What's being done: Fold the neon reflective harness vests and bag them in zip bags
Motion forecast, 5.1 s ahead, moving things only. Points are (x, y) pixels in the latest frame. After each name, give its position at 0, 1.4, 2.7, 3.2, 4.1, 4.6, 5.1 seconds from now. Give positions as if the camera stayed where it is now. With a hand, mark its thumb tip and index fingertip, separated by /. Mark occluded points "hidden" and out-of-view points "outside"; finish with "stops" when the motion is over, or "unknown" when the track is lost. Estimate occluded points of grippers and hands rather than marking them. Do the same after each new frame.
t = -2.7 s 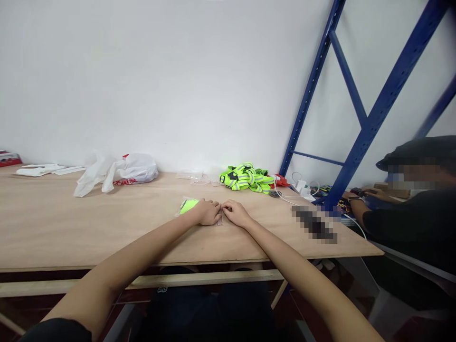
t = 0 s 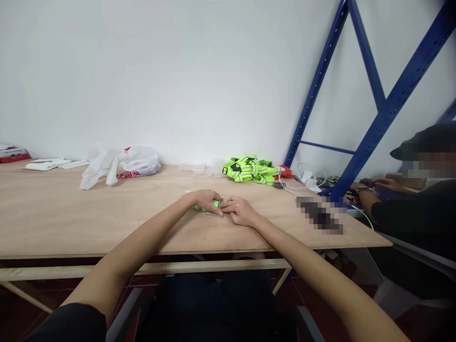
folded neon vest in clear zip bag: (205, 203) (206, 204) (204, 204) (191, 193) (173, 173) stops
left hand: (223, 216)/(224, 203) (224, 215)/(224, 202) (226, 215)/(224, 201) (188, 205)/(197, 201) (178, 181)/(177, 182) (184, 181)/(183, 178) (195, 184)/(197, 183)
right hand: (232, 211)/(218, 214) (231, 210)/(217, 212) (233, 209)/(218, 208) (235, 206)/(223, 200) (241, 194)/(235, 190) (236, 182)/(234, 177) (233, 181)/(231, 180)

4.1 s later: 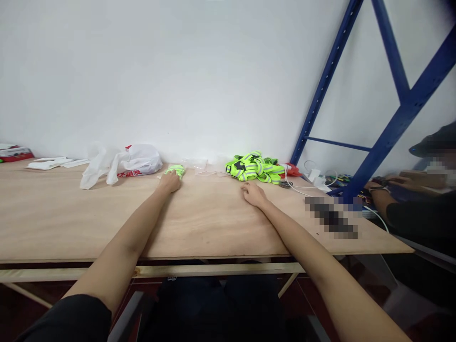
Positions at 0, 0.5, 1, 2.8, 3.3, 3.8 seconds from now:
neon reflective harness vest with black buckles: hidden (244, 169) (242, 169) (232, 206) (235, 204) (234, 201)
left hand: (180, 180)/(179, 181) (186, 180)/(185, 177) (198, 183)/(199, 183) (205, 187)/(208, 187) (220, 198)/(219, 199) unknown
right hand: (246, 194)/(239, 190) (240, 181)/(238, 177) (238, 181)/(235, 179) (246, 184)/(253, 188) (250, 178)/(248, 183) (257, 180)/(252, 172)

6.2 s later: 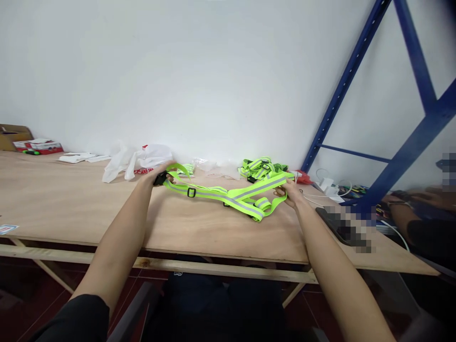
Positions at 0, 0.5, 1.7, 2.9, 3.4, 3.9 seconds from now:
right hand: (274, 182)/(278, 181) (260, 184)/(256, 176) (255, 205)/(250, 199) (282, 177)/(274, 180) (301, 183)/(302, 179) (287, 187)/(284, 180)

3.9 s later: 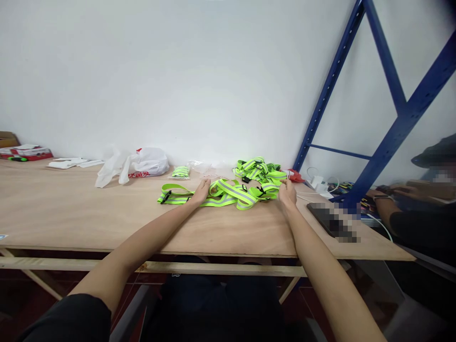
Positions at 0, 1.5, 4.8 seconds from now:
neon reflective harness vest with black buckles: (228, 193) (225, 191) (207, 193)
right hand: (279, 186)/(276, 179) (287, 179)/(279, 186) (295, 189)/(289, 186)

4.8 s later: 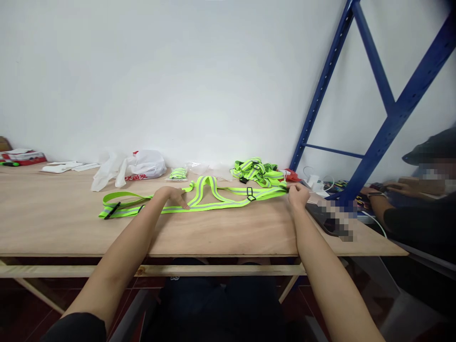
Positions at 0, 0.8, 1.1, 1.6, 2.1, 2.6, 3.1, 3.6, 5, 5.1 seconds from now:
neon reflective harness vest with black buckles: (205, 195) (217, 194) (217, 195) (215, 196) (198, 199) (200, 199) (203, 199) (206, 198) (202, 196) (203, 197)
right hand: (292, 188)/(286, 186) (275, 190)/(275, 191) (270, 193)/(274, 191) (269, 193)/(274, 190) (268, 193)/(272, 191) (269, 193)/(272, 190) (269, 193)/(273, 191) (269, 193)/(273, 190) (251, 196)/(249, 195) (251, 196)/(251, 195)

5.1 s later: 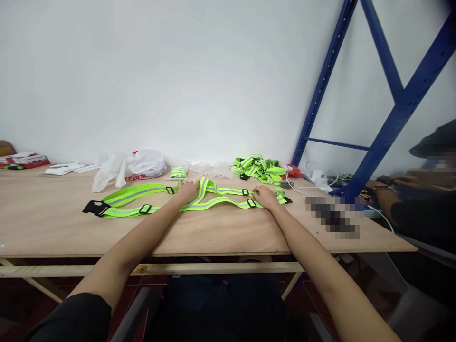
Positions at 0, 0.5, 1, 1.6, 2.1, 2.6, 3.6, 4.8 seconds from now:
neon reflective harness vest with black buckles: (203, 195) (207, 204) (207, 199) (211, 200) (214, 199) (215, 200) (215, 193) (215, 181)
left hand: (198, 188)/(199, 181) (200, 194)/(204, 188) (196, 181)/(195, 182) (197, 194)/(201, 191) (196, 169)/(198, 168) (207, 166)/(202, 166) (200, 149)/(201, 144) (220, 123)/(222, 139)
right hand: (252, 192)/(252, 192) (243, 198)/(246, 196) (250, 189)/(252, 189) (256, 186)/(257, 190) (252, 196)/(248, 193) (213, 177)/(212, 180) (208, 136)/(207, 136) (218, 143)/(226, 137)

